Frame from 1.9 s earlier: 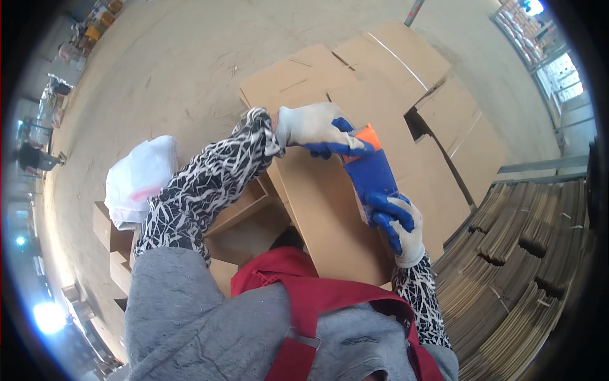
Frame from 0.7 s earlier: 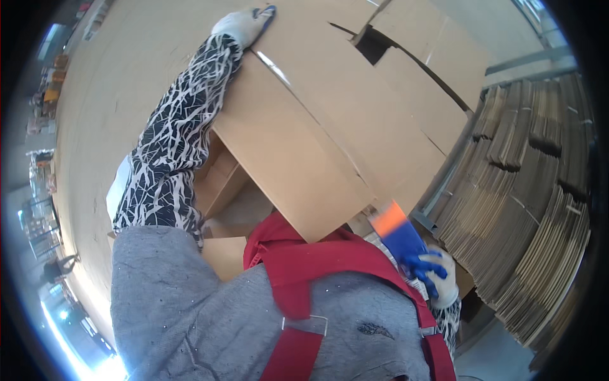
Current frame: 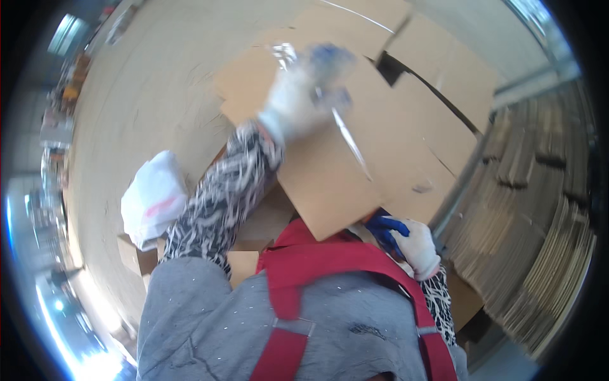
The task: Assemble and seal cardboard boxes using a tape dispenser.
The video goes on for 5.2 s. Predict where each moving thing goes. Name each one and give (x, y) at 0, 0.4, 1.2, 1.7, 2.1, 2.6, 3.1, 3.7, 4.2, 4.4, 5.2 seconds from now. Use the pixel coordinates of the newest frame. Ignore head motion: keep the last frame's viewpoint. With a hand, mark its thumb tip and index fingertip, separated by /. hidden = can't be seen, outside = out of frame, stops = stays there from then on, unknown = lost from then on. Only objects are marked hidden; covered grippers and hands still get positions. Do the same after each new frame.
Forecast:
blue and orange tape dispenser: (383, 231) (387, 138) (387, 201) (365, 263) (449, 223) (368, 154) (403, 107) (398, 58) (419, 65) (407, 52) (340, 82)
brown cardboard box: (328, 148) (266, 136) hidden hidden hidden hidden (133, 270) stops
brown cardboard box: hidden hidden (296, 118) (300, 127) (347, 127) (339, 191) (339, 160) (341, 140) (349, 125) (326, 138) (321, 150)
left hand: (332, 93)/(330, 58) (158, 183)/(163, 188) (306, 172)/(297, 139) (334, 114)/(338, 90) (329, 98)/(333, 89) (302, 116)/(319, 78) (317, 104)/(317, 89) (368, 245)/(364, 217) (340, 59)/(333, 21) (316, 111)/(299, 100) (314, 44)/(305, 45)
right hand: (389, 230)/(385, 222) (360, 125)/(360, 125) (393, 208)/(389, 200) (378, 267)/(380, 264) (454, 227)/(454, 221) (352, 175)/(376, 171) (391, 127)/(406, 122) (395, 61)/(404, 61) (409, 75)/(418, 79) (390, 63)/(402, 67) (360, 131)/(349, 112)

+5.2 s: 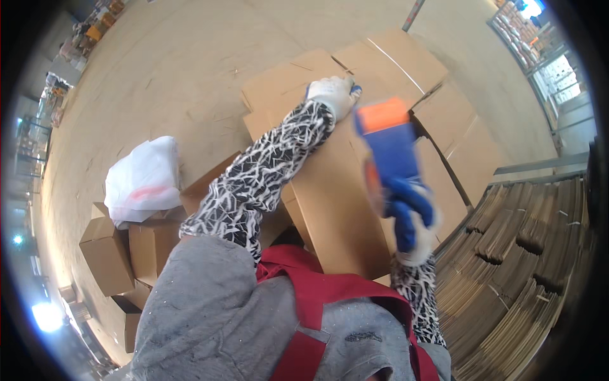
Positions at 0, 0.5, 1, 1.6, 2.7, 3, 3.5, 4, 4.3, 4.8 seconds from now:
blue and orange tape dispenser: (390, 152) (369, 172) (372, 186) (378, 199) (357, 155) (398, 315) (384, 292) (421, 256) (321, 220) (335, 230)
brown cardboard box: (347, 205) (341, 167) (341, 167) (341, 167) (348, 195) (352, 201) (378, 210) (347, 182) (186, 243) hidden
left hand: (360, 91)/(348, 86) (364, 145)/(341, 154) (329, 41)/(325, 58) (361, 160)/(358, 180) (367, 91)/(348, 86) (358, 77)/(337, 68) (388, 256)/(418, 237) (294, 111)/(274, 124) (116, 255)/(118, 257) (269, 197)/(262, 173)
right hand: (395, 204)/(390, 183) (379, 216)/(373, 208) (390, 220)/(380, 211) (390, 240)/(383, 235) (378, 184)/(371, 175) (412, 336)/(401, 328) (395, 286)/(389, 276) (417, 224)/(412, 216) (297, 204)/(293, 198) (345, 235)/(339, 227)

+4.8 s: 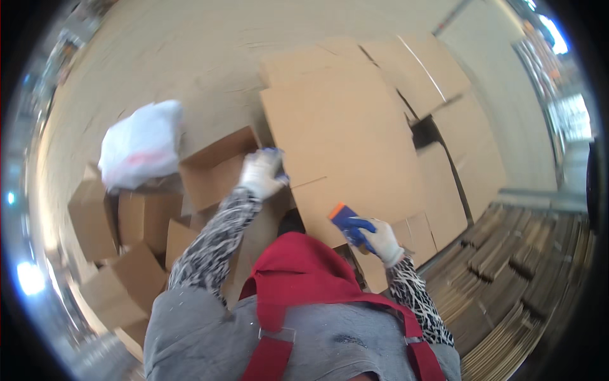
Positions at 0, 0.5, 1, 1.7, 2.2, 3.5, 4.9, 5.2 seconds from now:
blue and orange tape dispenser: (349, 225) (363, 287) (379, 301) (456, 231) (449, 241) (486, 171) (405, 180) (404, 182)
brown cardboard box: (343, 152) (343, 172) (353, 177) (408, 235) (405, 242) (434, 220) (419, 183) (419, 183)
left hand: (285, 179)/(281, 153) (327, 211)/(325, 194) (371, 134)/(380, 122) (406, 184)/(448, 175) (382, 197)/(400, 177) (434, 130)/(444, 95) (415, 111)/(390, 138) (404, 141)/(396, 159)
right hand: (359, 231)/(353, 222) (365, 295)/(366, 290) (379, 312)/(381, 306) (431, 256)/(437, 245) (452, 235)/(445, 232) (468, 176)/(467, 178) (406, 220)/(403, 207) (406, 226)/(402, 214)

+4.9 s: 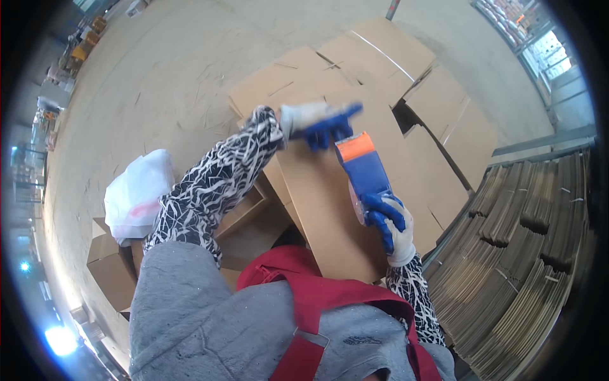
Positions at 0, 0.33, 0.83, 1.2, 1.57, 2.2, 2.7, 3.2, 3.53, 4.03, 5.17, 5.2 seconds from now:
blue and orange tape dispenser: (364, 176) (363, 179) (356, 159) (361, 164) (384, 300) (379, 281) (326, 228) (305, 235) (370, 264) (348, 298) (412, 197) (412, 196)
brown cardboard box: (338, 200) (338, 200) (340, 179) (352, 205) (340, 203) (353, 197) (236, 208) (139, 242) stops
brown cardboard box: hidden hidden hidden hidden hidden hidden (323, 151) (323, 151) (342, 146) (374, 152) (392, 263) (392, 264)
left hand: (357, 106)/(344, 139) (351, 140)/(351, 159) (318, 107)/(317, 104) (367, 98)/(347, 94) (351, 94)/(338, 74) (345, 121)/(340, 91) (143, 195)/(141, 179) (170, 208)/(160, 202) (345, 158)/(359, 134) (355, 126)/(363, 116) (330, 174)/(347, 156) (333, 172)/(347, 157)
right hand: (374, 215)/(369, 203) (375, 222)/(370, 211) (379, 178)/(371, 167) (379, 192)/(373, 179) (392, 324)/(390, 314) (380, 285)/(377, 279) (319, 230)/(327, 228) (311, 237)/(309, 235) (373, 271)/(372, 265) (355, 306)/(353, 299) (396, 216)/(405, 212) (396, 214)/(406, 210)

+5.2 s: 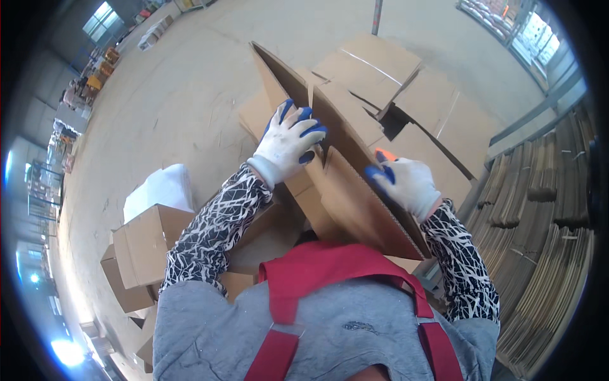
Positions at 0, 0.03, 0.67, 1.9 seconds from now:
blue and orange tape dispenser: (383, 162) (383, 161) (404, 118) (360, 127)
brown cardboard box: (333, 171) (335, 175) (439, 215) (346, 159)
left hand: (309, 153)/(320, 135) (312, 152)/(320, 137) (320, 242)/(331, 232) (248, 104)/(243, 91)
right hand: (370, 179)/(382, 179) (370, 178)/(383, 178) (374, 123)/(375, 121) (342, 153)/(349, 147)

